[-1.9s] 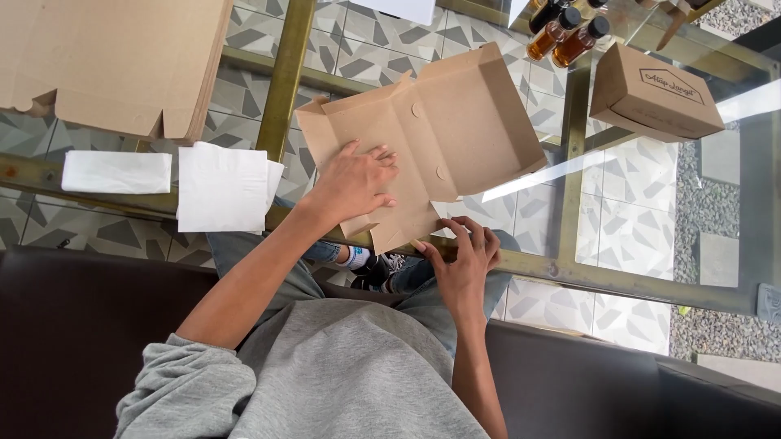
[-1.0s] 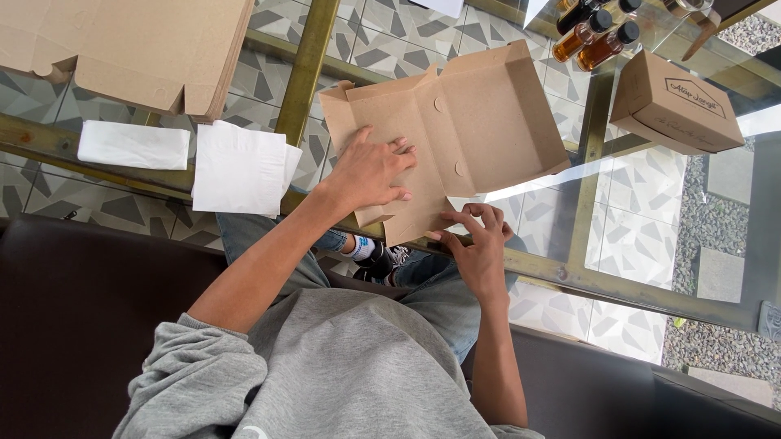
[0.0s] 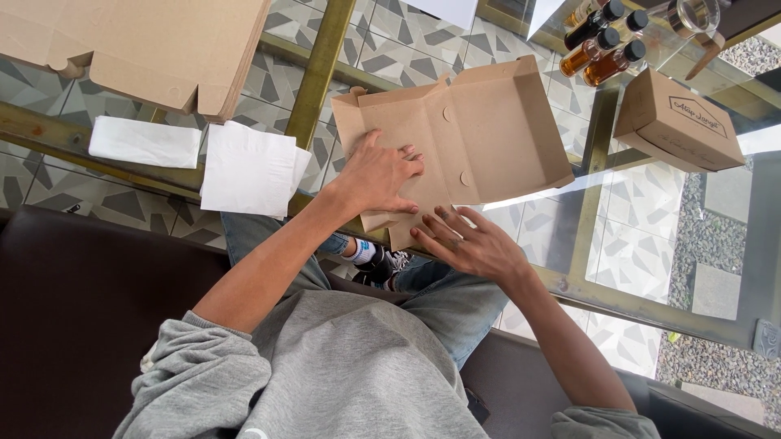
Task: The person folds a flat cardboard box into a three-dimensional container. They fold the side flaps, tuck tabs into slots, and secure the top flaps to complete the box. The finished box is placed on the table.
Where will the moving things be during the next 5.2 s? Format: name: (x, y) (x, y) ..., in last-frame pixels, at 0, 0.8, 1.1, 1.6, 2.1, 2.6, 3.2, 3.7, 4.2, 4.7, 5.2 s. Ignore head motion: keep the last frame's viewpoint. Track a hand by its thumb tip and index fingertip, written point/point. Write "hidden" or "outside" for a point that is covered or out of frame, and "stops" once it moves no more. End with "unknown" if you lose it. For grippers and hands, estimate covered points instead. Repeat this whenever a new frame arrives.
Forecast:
left hand: (420, 207)/(424, 171) (418, 206)/(424, 172) (407, 216)/(424, 179) (402, 212)/(428, 176) (418, 187)/(401, 196) (390, 233)/(390, 230) (383, 220)/(380, 227) (417, 208)/(406, 209) (411, 224)/(404, 213) (412, 223)/(404, 214) (416, 217)/(412, 209)
right hand: (433, 235)/(418, 232) (429, 232)/(415, 221) (429, 232)/(413, 223) (431, 227)/(420, 224) (436, 222)/(422, 224) (433, 222)/(422, 226) (436, 217)/(426, 222) (434, 217)/(429, 220) (428, 217)/(422, 217) (439, 216)/(432, 212) (441, 213)/(438, 214)

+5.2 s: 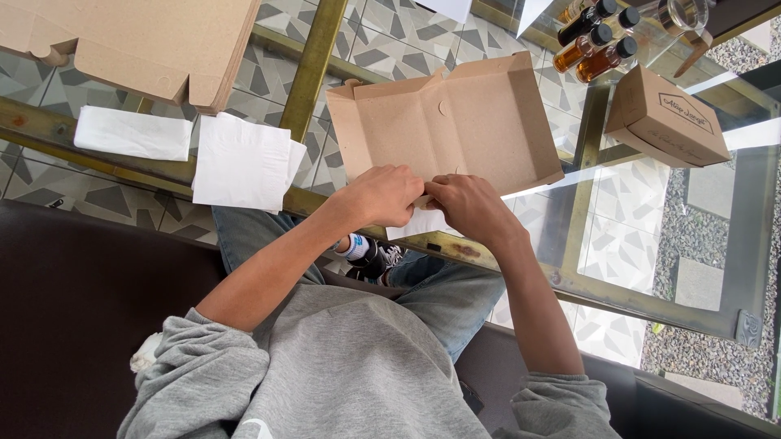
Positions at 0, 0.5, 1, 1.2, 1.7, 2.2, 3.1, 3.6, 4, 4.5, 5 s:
left hand: (409, 210)/(405, 202) (409, 209)/(405, 199) (409, 209)/(403, 199) (408, 212)/(400, 206) (412, 210)/(408, 204) (406, 208)/(399, 192) (395, 199)/(393, 184) (436, 174)/(420, 151) (446, 175)/(438, 133) (442, 170)/(454, 136) (446, 174)/(459, 139)
right hand: (434, 205)/(431, 206) (435, 205)/(428, 204) (426, 209)/(421, 181) (452, 227)/(439, 210) (407, 233)/(412, 209) (397, 235)/(411, 203) (387, 244)/(401, 203) (385, 248)/(402, 202) (387, 245)/(401, 202) (388, 243)/(403, 203) (402, 230)/(413, 205)

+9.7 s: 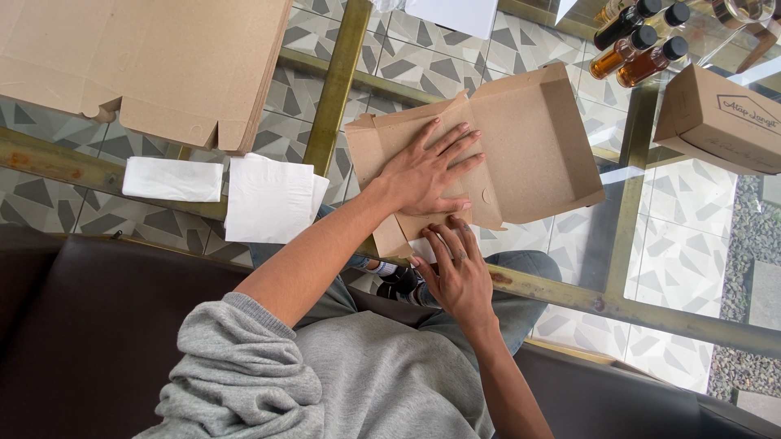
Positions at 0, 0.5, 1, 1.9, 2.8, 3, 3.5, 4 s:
right hand: (412, 257)/(423, 232) (415, 254)/(425, 233) (421, 249)/(433, 228) (410, 260)/(419, 233) (428, 253)/(410, 237) (430, 254)/(411, 237) (423, 252)/(437, 228) (415, 261)/(436, 230)

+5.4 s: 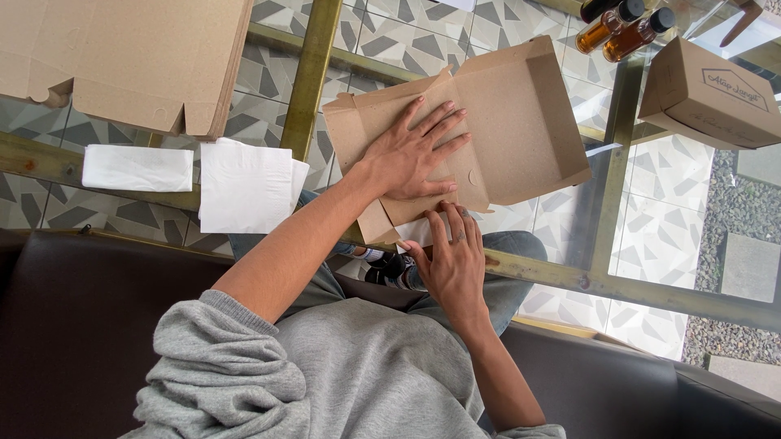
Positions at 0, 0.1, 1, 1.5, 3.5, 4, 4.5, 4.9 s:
partly folded brown cardboard box: (453, 138) (454, 137) (454, 137) (454, 138) (471, 133) stops
left hand: (455, 188)/(469, 136) (456, 188)/(470, 136) (456, 186)/(469, 137) (456, 186)/(469, 138) (760, 241)/(733, 221) unknown
right hand: (401, 240)/(427, 212) (401, 241)/(428, 212) (403, 255)/(427, 212) (394, 265)/(415, 216) (439, 332)/(447, 351) (438, 334)/(445, 348) (481, 326)/(481, 327) (603, 176)/(581, 199)

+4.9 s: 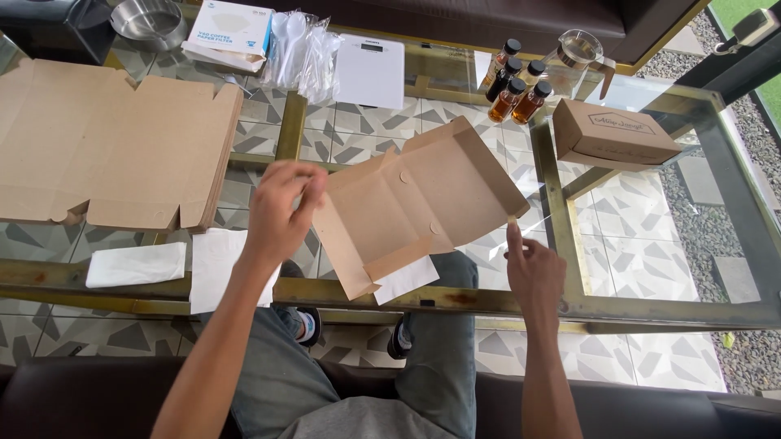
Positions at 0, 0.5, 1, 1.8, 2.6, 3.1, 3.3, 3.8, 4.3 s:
partly folded brown cardboard box: (414, 205) (405, 194) (406, 162) (385, 243) (376, 248) (367, 247) (370, 250) (375, 256) (373, 248)
left hand: (322, 177)/(320, 203) (349, 164)/(350, 165) (328, 190)/(330, 152) (349, 348)/(330, 256) (322, 364)/(312, 274) (308, 365)/(306, 275) (308, 366)/(307, 277) stops
right hand: (514, 221)/(512, 245) (497, 206)/(512, 208) (527, 131)/(525, 122) (464, 108)/(455, 123) (451, 117)/(471, 139) (450, 193)/(436, 178) (445, 197)/(436, 179) (433, 197)/(434, 177) (462, 173)/(438, 163)

